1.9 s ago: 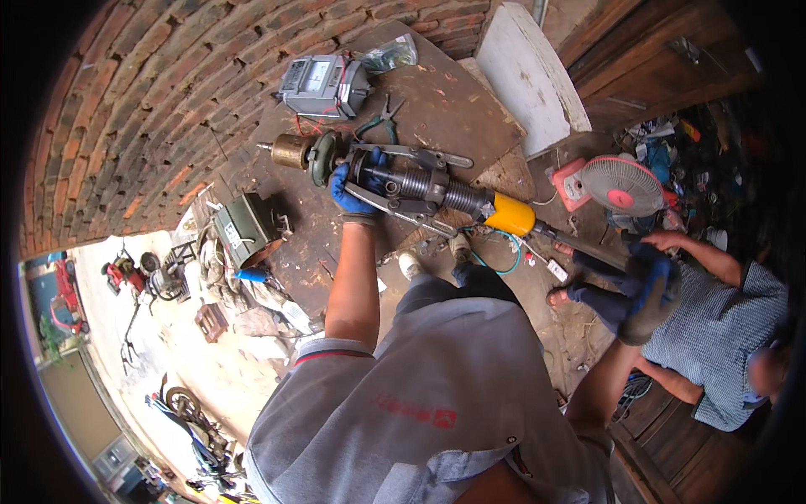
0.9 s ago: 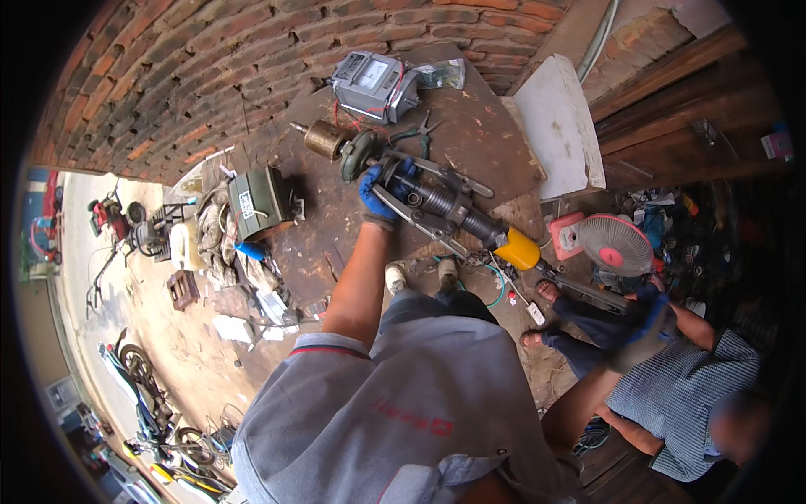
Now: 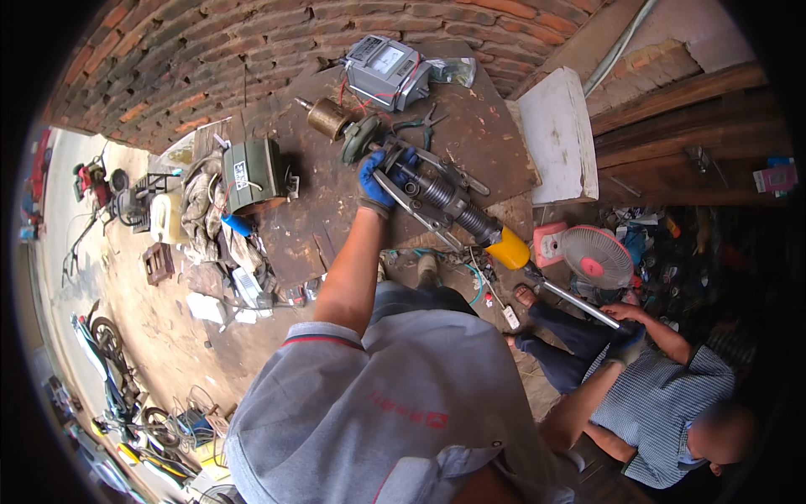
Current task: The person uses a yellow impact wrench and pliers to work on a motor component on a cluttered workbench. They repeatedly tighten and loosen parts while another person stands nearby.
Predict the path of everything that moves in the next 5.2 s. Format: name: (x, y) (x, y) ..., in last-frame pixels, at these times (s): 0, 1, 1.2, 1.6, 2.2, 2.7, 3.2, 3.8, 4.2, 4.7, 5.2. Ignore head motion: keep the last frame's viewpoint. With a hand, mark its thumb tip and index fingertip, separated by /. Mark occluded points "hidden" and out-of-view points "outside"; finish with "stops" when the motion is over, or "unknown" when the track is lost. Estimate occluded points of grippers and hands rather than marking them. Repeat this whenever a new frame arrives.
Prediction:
steel pump handle with black grip: (594, 312) (595, 310) (599, 290) (597, 312) (601, 296) (600, 298) (603, 297) (604, 290) (601, 305) (599, 304) (603, 294)
right hand: (644, 323)/(639, 315) (647, 325)/(639, 313) (647, 298)/(644, 291) (645, 317)/(641, 306) (652, 301)/(645, 291) (654, 306)/(649, 298) (656, 302)/(651, 294) (658, 293)/(654, 286) (644, 319)/(642, 315) (653, 312)/(647, 306) (666, 303)/(658, 291)

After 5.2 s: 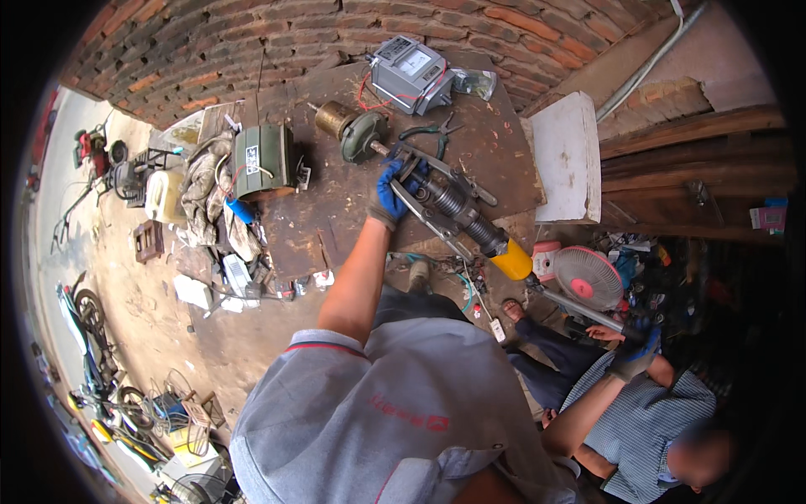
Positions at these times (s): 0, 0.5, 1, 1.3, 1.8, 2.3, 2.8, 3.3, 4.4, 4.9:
steel pump handle with black grip: (597, 316) (600, 315) (636, 246) (547, 167) (489, 160) stops
dark round pulley: (408, 173) (386, 181) (387, 192) (375, 196) (339, 238) (390, 241) (312, 220) (304, 218) hidden hidden
left hand: (396, 165)/(407, 153) (394, 171)/(388, 162) (356, 179)/(376, 178) (342, 175)/(368, 176) (326, 218)/(330, 219) (362, 222)/(386, 219) (319, 202)/(316, 215) (314, 223)/(284, 214) (374, 148)/(368, 107) (338, 116)/(324, 110)
right hand: (656, 331)/(649, 318) (645, 322)/(640, 312) (686, 252)/(668, 235) (551, 214)/(541, 207) (516, 208)/(494, 204) (424, 258)/(406, 223) (469, 146)/(479, 139) (467, 156)/(474, 144) (471, 153)/(479, 150) (351, 133)/(397, 99)

